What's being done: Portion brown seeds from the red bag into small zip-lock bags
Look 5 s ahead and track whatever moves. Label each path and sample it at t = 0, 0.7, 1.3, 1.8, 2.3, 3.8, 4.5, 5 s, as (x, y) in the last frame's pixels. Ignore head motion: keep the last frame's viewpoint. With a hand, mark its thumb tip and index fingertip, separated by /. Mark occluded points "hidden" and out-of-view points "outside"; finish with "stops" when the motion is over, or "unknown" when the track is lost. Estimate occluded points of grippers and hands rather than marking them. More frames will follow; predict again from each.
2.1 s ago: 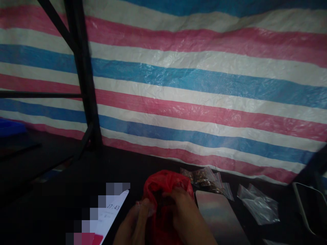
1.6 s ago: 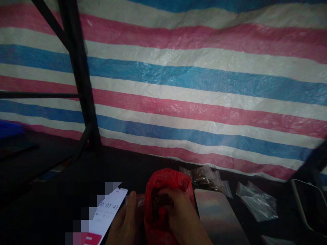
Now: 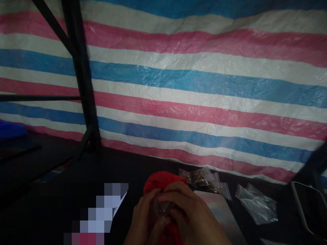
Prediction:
small clear zip-lock bag: (157, 212) (155, 209) (132, 207) (140, 206) (144, 202) (142, 200) (138, 197) (157, 206)
small clear plastic scoop cup: (165, 206) (165, 199) (173, 200) (168, 198) (162, 195) (165, 199) (160, 205) (166, 199)
left hand: (161, 210)/(157, 192) (158, 210)/(155, 192) (140, 194)/(138, 194) (134, 191)/(142, 196) (150, 200)/(145, 187) (145, 191)/(150, 192) (144, 187)/(142, 185) (162, 209)/(160, 189)
right hand: (173, 211)/(153, 208) (171, 205)/(154, 201) (181, 205)/(166, 192) (171, 212)/(156, 198) (165, 200)/(159, 189) (174, 208)/(158, 195) (168, 217)/(156, 203) (170, 207)/(162, 194)

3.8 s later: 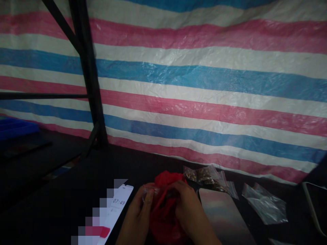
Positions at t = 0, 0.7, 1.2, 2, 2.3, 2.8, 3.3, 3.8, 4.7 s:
small clear zip-lock bag: (148, 195) (145, 192) (164, 202) (157, 201) (143, 191) (145, 207) (150, 211) (143, 203) (156, 205)
small clear plastic scoop cup: (171, 195) (166, 201) (173, 195) (169, 187) (174, 185) (180, 205) (186, 225) (165, 207) (166, 201)
left hand: (152, 187)/(156, 188) (151, 183)/(148, 181) (168, 205)/(166, 186) (163, 199)/(161, 182) (145, 187)/(140, 173) (150, 215)/(146, 192) (156, 216)/(153, 192) (161, 199)/(150, 187) (161, 205)/(160, 189)
right hand: (180, 205)/(164, 192) (175, 212)/(163, 199) (177, 203)/(169, 190) (175, 193)/(165, 184) (176, 191)/(170, 179) outside/(168, 228) (199, 238)/(179, 215) (182, 217)/(164, 198) (171, 212)/(153, 193)

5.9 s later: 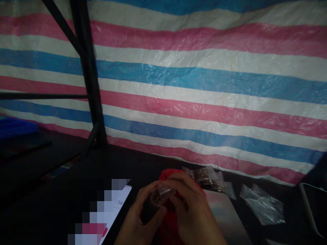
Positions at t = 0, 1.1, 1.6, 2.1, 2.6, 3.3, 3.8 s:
small clear zip-lock bag: (154, 203) (150, 204) (144, 200) (151, 200) (152, 200) (148, 199) (181, 202)
small clear plastic scoop cup: (165, 192) (168, 201) (167, 199) (165, 193) (162, 193) hidden hidden
left hand: (164, 201)/(162, 183) (161, 199)/(158, 187) (155, 195)/(150, 181) (159, 196)/(156, 185) (157, 197)/(154, 184) (147, 192)/(143, 181) (169, 195)/(171, 180)
right hand: (174, 196)/(154, 190) (179, 209)/(162, 195) (178, 209)/(165, 191) (170, 205)/(156, 188) (171, 197)/(152, 186) (160, 215)/(153, 208) (190, 183)/(185, 187)

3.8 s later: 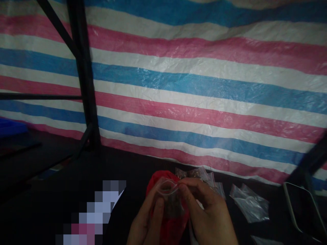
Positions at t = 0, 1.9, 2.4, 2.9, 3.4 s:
small clear zip-lock bag: (171, 201) (159, 206) (162, 202) (164, 202) (169, 195)
left hand: (159, 194)/(163, 181) (144, 224)/(150, 233) (142, 215)/(151, 218) (147, 209)/(155, 210) (156, 202)/(158, 192)
right hand: (179, 182)/(175, 186) (166, 205)/(161, 195) (166, 195)/(163, 191) (167, 194)/(165, 193) (170, 189)/(168, 189)

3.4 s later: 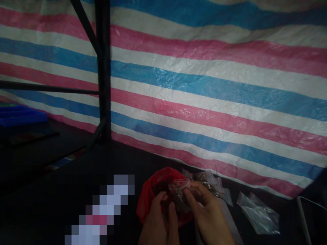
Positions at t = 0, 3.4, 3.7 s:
small clear zip-lock bag: (180, 195) (177, 194) (171, 194)
left hand: (165, 199)/(166, 190) (179, 210)/(174, 199) (174, 208)/(174, 197)
right hand: (181, 188)/(178, 188) (178, 182)/(174, 186) (172, 184)/(168, 187)

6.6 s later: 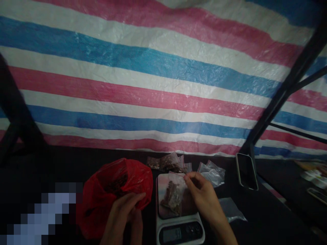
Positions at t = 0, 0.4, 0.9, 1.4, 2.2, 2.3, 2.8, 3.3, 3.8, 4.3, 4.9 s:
small clear zip-lock bag: (174, 194) (125, 219) (90, 213) (98, 200) (95, 202) (97, 202) (104, 203) (98, 202) (88, 202) (93, 200) (96, 200)
small clear plastic scoop cup: hidden hidden hidden hidden (115, 180) (112, 183) (100, 196) (131, 186) (122, 184) (111, 182) (105, 186)
right hand: (183, 175)/(182, 182) (125, 208)/(127, 219) (138, 192)/(144, 181) (129, 191)/(117, 185) (115, 185)/(114, 175) (112, 189)/(109, 177) (108, 200)/(74, 195) (139, 188)/(126, 184) (126, 194)/(112, 186) (116, 192)/(106, 179) (110, 192)/(89, 184)

